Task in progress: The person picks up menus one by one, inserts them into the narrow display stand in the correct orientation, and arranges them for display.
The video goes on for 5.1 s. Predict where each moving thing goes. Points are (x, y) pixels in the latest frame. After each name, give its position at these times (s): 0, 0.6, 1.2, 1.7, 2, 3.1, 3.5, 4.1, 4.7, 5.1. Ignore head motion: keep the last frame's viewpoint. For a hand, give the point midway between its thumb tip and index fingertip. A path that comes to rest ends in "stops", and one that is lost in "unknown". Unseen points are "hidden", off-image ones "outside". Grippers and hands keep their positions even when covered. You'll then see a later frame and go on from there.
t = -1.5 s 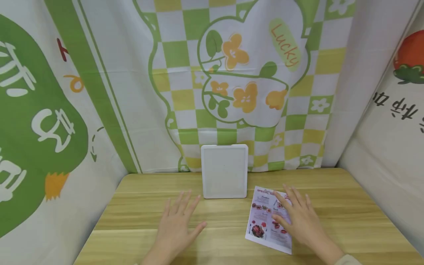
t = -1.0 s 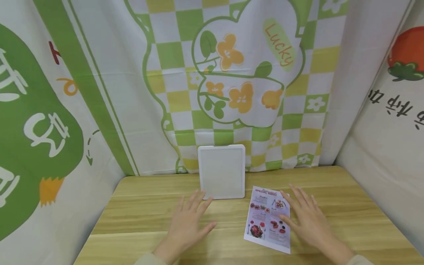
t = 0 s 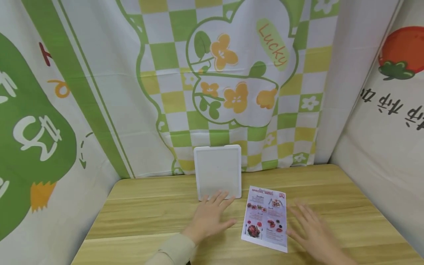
left hand: (229, 206) (238, 212) (241, 216) (243, 219) (243, 219) (244, 219) (245, 218) (246, 219) (245, 218) (244, 214)
right hand: (279, 216) (275, 221) (273, 225) (272, 227) (272, 227) (273, 227) (274, 224) (278, 212) (279, 214) (281, 214)

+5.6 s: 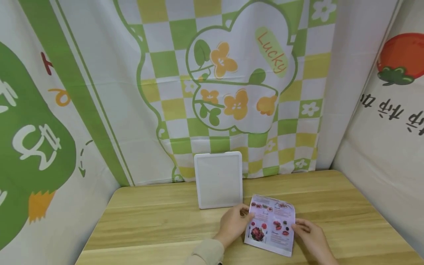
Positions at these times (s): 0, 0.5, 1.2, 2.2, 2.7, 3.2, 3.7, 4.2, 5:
printed paper menu sheet: (271, 222) (273, 216) (264, 209) (231, 201) (222, 182) (217, 160) (218, 138) (214, 125) (211, 123)
left hand: (247, 211) (247, 207) (237, 203) (204, 198) (195, 182) (190, 163) (192, 143) (190, 133) (188, 132)
right hand: (286, 221) (288, 217) (280, 211) (246, 198) (237, 180) (231, 161) (233, 141) (230, 127) (227, 125)

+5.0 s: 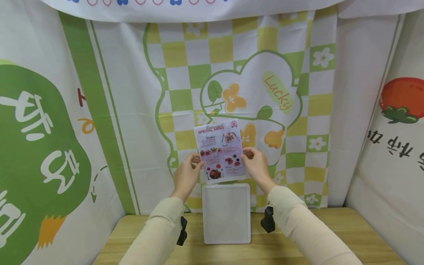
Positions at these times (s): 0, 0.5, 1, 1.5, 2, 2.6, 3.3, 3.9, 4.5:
printed paper menu sheet: (221, 151) (220, 152) (219, 151) (220, 157) (221, 163) (223, 174) (223, 178) (226, 185) (226, 193)
left hand: (198, 158) (197, 160) (197, 159) (198, 164) (198, 170) (199, 170) (199, 170) (204, 174) (202, 170)
right hand: (235, 153) (235, 154) (234, 153) (234, 158) (235, 165) (236, 176) (235, 171) stops

